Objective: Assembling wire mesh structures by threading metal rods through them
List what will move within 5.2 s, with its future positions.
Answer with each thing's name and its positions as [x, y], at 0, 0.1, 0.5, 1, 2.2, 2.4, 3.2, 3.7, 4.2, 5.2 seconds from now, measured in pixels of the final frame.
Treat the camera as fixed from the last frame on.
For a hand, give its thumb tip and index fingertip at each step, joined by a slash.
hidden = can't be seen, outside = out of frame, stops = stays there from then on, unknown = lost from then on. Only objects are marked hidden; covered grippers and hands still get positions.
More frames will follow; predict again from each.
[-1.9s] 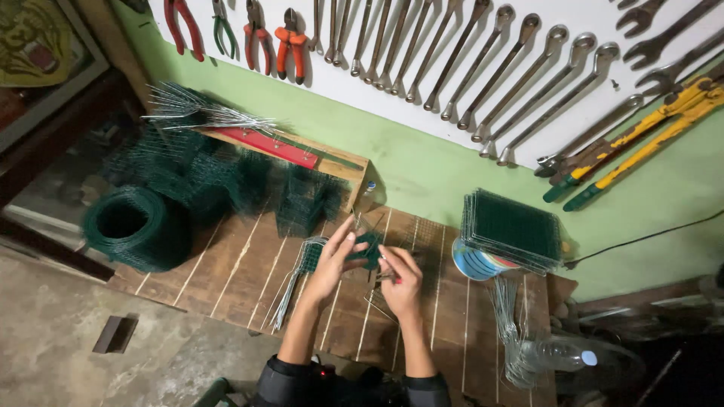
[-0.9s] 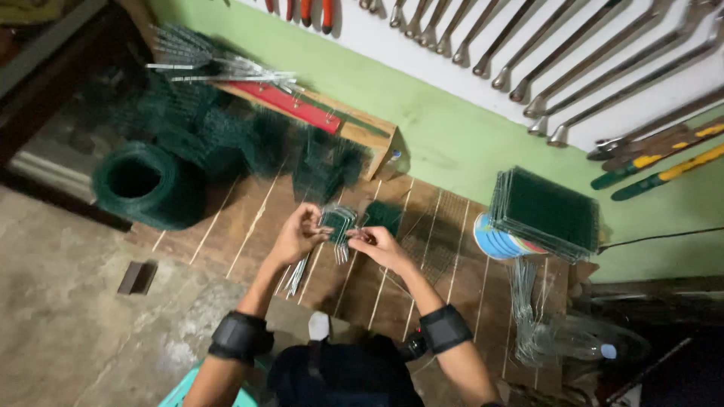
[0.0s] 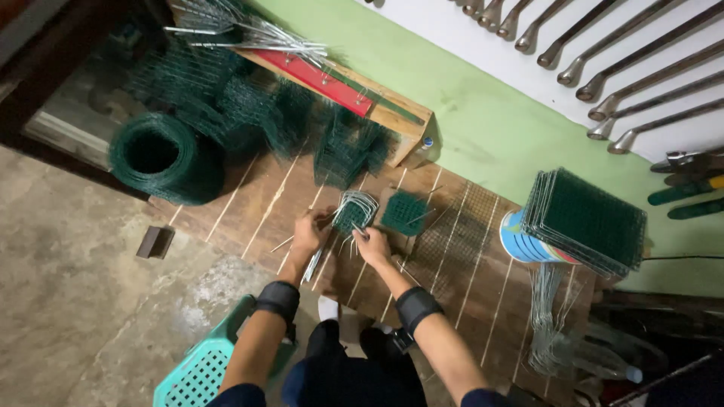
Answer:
bent metal rod with green mesh attached: [352, 215] [350, 212] [350, 204] [353, 194] [353, 194] [353, 194] hidden hidden hidden hidden
red-handled needle-nose pliers: [362, 233] [363, 233] [358, 235] [375, 233] [400, 267] [428, 262] [438, 227] [427, 218] [417, 208] [441, 220]
left hand: [329, 226]/[326, 212] [325, 228]/[320, 209] [329, 220]/[328, 215] [334, 222]/[332, 205] [333, 226]/[324, 202] [327, 226]/[321, 202] [357, 197]/[360, 173] [390, 214]/[385, 210] [387, 207]/[379, 202] [394, 204]/[395, 209]
right hand: [353, 231]/[363, 233] [353, 232]/[362, 236] [345, 241]/[362, 227] [348, 233]/[363, 224] [391, 265]/[397, 263] [408, 257]/[420, 257] [424, 223]/[443, 225] [420, 212]/[426, 217] [414, 206]/[419, 208] [435, 206]/[433, 215]

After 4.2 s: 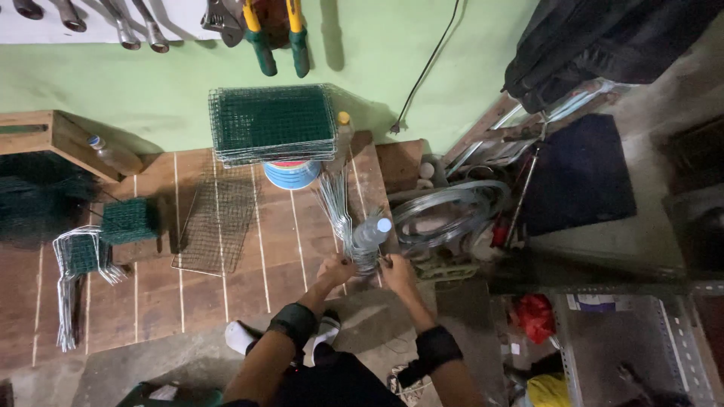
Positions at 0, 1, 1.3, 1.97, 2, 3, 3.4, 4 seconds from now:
red-handled needle-nose pliers: [385, 261] [404, 271] [414, 281] [413, 236] [413, 237] hidden hidden hidden
bent metal rod: hidden [372, 266] [371, 265] [356, 216] [354, 217] [324, 188] stops
left hand: [356, 267]/[349, 263] [360, 263]/[363, 267] [356, 268]/[361, 250] [349, 229]/[348, 205] [348, 226]/[348, 202] [333, 227]/[319, 199] stops
right hand: [381, 260]/[388, 261] [395, 259]/[396, 268] [395, 276]/[399, 286] [393, 230]/[387, 234] [393, 228]/[385, 231] [394, 250]/[404, 205] [397, 238]/[409, 196] [398, 216]/[402, 204]

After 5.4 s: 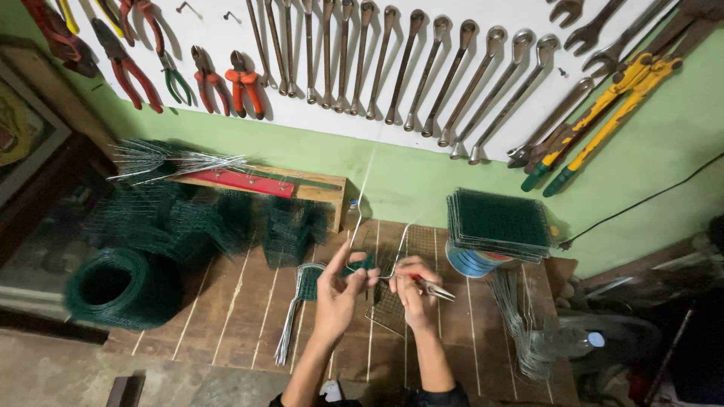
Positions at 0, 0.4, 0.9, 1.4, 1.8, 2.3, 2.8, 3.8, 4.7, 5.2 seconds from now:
bent metal rod: [355, 235] [364, 240] [368, 241] [363, 243] [356, 242] [365, 242] [378, 242] [376, 247] [370, 242] [374, 240]
left hand: [360, 271]/[350, 241] [369, 275]/[361, 244] [367, 270]/[362, 242] [364, 272]/[364, 255] [354, 268]/[356, 255] [362, 271]/[359, 250] [376, 284]/[368, 253] [369, 287]/[374, 263] [365, 276]/[370, 255] [364, 277]/[365, 247]
right hand: [403, 277]/[398, 275] [401, 268]/[419, 246] [402, 267]/[417, 256] [403, 266]/[410, 252] [399, 268]/[403, 260] [408, 265]/[405, 254] [412, 266]/[409, 263] [416, 265]/[405, 257] [415, 262]/[407, 252] [404, 265]/[400, 250]

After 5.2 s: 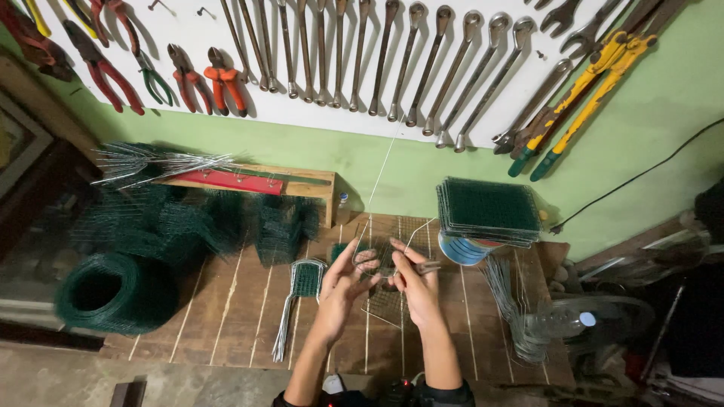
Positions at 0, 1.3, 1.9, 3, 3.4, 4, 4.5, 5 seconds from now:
bent metal rod: [364, 233] [352, 235] [354, 235] [352, 235] [360, 239] [348, 233] [350, 238] [362, 246]
small green mesh square: [381, 253] [368, 255] [367, 255] [365, 257] [370, 259] [360, 254] [361, 258] [373, 264]
left hand: [355, 271]/[356, 241] [378, 278]/[370, 250] [379, 277]/[370, 250] [374, 281]/[364, 251] [378, 287]/[371, 257] [373, 276]/[363, 252] [378, 282]/[368, 258] [383, 282]/[379, 268]
right hand: [396, 256]/[391, 242] [403, 255]/[391, 253] [402, 259]/[391, 258] [399, 261]/[389, 261] [400, 264]/[397, 263] [395, 263]/[391, 256] [396, 262]/[391, 256] [402, 262]/[401, 264]

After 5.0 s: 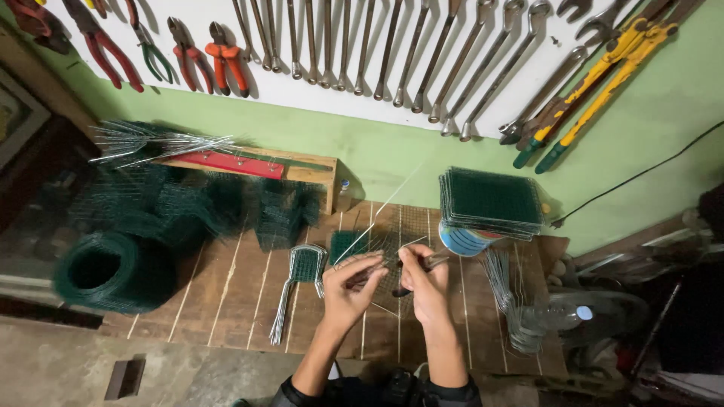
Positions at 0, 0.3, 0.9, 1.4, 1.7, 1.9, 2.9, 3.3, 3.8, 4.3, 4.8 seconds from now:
red-handled needle-nose pliers: [425, 265] [429, 265] [433, 270] [427, 269] [428, 271] [427, 267] [406, 280] [410, 261] [401, 257] [399, 259] [403, 267]
bent metal rod: [363, 235] [361, 227] [370, 228] [360, 230] [366, 237] [360, 235] [339, 227] [341, 222] [350, 226] [350, 227] [362, 228]
small green mesh square: [374, 253] [372, 249] [378, 251] [370, 249] [375, 255] [371, 253] [352, 248] [352, 246] [358, 248] [358, 248] [365, 251]
left hand: [384, 271]/[381, 258] [382, 271]/[373, 247] [383, 280]/[376, 246] [380, 268]/[373, 249] [383, 268]/[378, 255] [382, 269]/[375, 254] [372, 268]/[360, 242] [370, 269]/[360, 243] [373, 273]/[365, 247] [374, 274]/[366, 248] [373, 283]/[369, 249]
right hand: [403, 252]/[402, 254] [403, 253]/[401, 253] [409, 261]/[406, 257] [399, 253]/[397, 249] [401, 253]/[397, 248] [401, 254]/[397, 249] [403, 264]/[393, 258] [404, 265]/[396, 259] [397, 260]/[392, 249] [395, 262]/[389, 251] [396, 268]/[395, 258]

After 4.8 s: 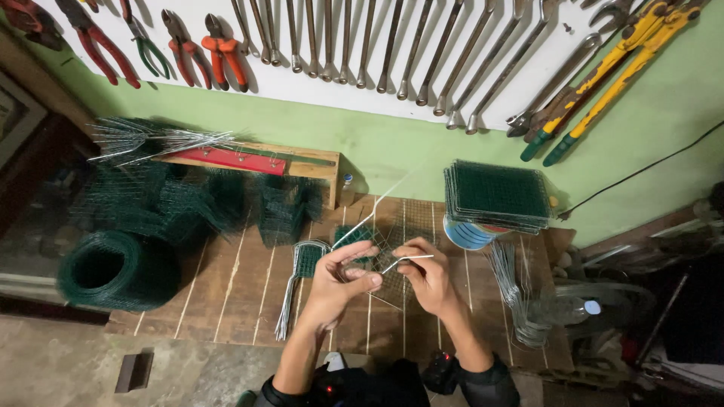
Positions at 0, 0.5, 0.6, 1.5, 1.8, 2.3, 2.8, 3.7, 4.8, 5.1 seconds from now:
bent metal rod: [362, 223] [351, 222] [352, 223] [390, 244] [386, 241] [351, 231] [341, 225] [350, 239] [355, 227] [367, 225]
small green mesh square: [365, 246] [358, 243] [359, 244] [370, 266] [369, 259] [356, 253] [346, 250] [358, 257] [361, 253] [368, 249]
left hand: [375, 279]/[370, 244] [373, 273]/[365, 245] [372, 271]/[365, 247] [369, 275]/[377, 261] [368, 273]/[374, 260] [370, 270]/[361, 250] [360, 270]/[352, 259] [374, 272]/[365, 262] [366, 289]/[359, 260] [374, 292]/[369, 256]
right hand: [398, 263]/[396, 252] [399, 257]/[400, 248] [402, 259]/[398, 252] [395, 258]/[388, 267] [393, 257]/[386, 264] [394, 261]/[397, 264] [400, 264]/[406, 255] [395, 262]/[400, 254] [394, 276]/[397, 267] [401, 280]/[396, 265]

